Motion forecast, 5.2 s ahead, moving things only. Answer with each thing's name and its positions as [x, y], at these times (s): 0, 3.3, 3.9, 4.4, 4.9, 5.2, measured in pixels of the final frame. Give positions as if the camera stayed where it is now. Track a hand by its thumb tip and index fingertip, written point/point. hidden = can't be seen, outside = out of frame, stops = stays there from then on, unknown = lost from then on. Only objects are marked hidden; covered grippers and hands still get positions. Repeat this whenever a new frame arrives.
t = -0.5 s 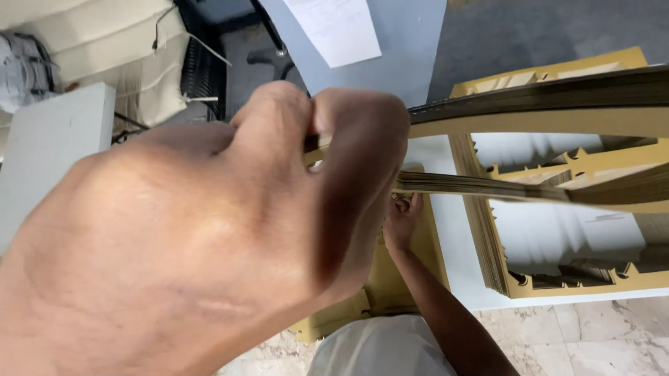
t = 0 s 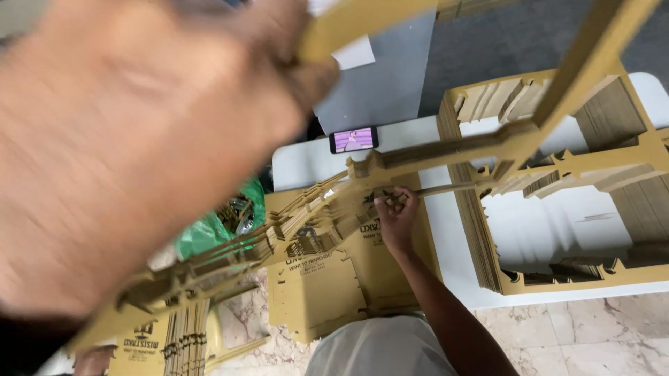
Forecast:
bundle of die-cut cardboard frames: [502, 157] [567, 147] [590, 148] [556, 164] [557, 168] [563, 166]
right hand: [379, 201]/[396, 190] [598, 277]/[616, 262] [585, 278]/[606, 263] [584, 271]/[608, 260] [584, 279]/[608, 264] [585, 273]/[609, 263]

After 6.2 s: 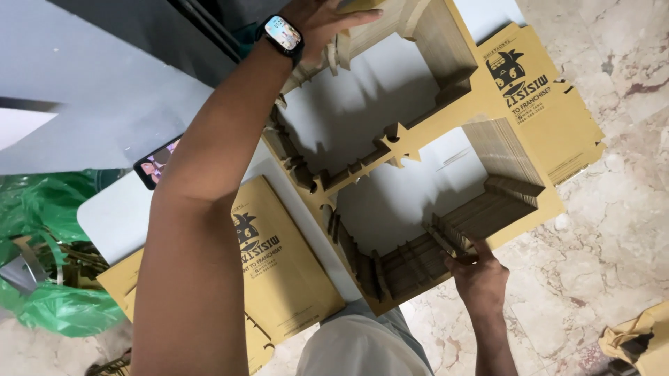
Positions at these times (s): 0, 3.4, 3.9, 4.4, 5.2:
bundle of die-cut cardboard frames: [399, 146] [409, 137] stops
stack of printed cardboard box blanks: [274, 261] [515, 111] [520, 112] hidden hidden
batch of printed cardboard sheets: hidden [229, 280] [229, 280] [229, 280] [201, 311]
right hand: [443, 255]/[464, 233] [561, 115]/[564, 114] [614, 173]/[616, 183] unknown

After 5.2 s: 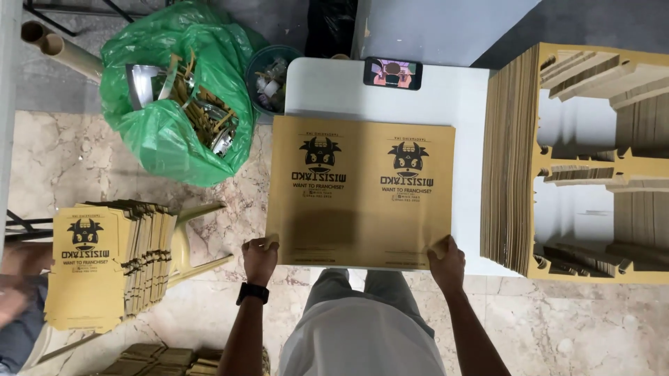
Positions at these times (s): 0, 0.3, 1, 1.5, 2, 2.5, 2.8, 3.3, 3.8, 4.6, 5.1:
batch of printed cardboard sheets: [362, 193] [365, 190] [371, 183] [362, 190] [361, 190] [364, 189] [364, 190] [363, 190] [361, 188] [402, 227] [384, 204]
left hand: [276, 243]/[266, 240] [274, 234]/[267, 226] [276, 235]/[266, 227] [279, 231]/[272, 231] [280, 230]/[269, 230] [280, 230]/[270, 230] [282, 232]/[266, 232] [281, 230]/[263, 232] [276, 216]/[270, 213] [313, 291]/[304, 285] [259, 226]/[249, 242]
right hand: [428, 251]/[449, 236] [427, 246]/[450, 234] [436, 242]/[448, 232] [430, 246]/[450, 237] [428, 246]/[450, 236] [428, 246]/[450, 236] [428, 246]/[450, 237] [429, 247]/[451, 238] [431, 248]/[451, 238] [468, 187]/[470, 185] [491, 213]/[505, 193]

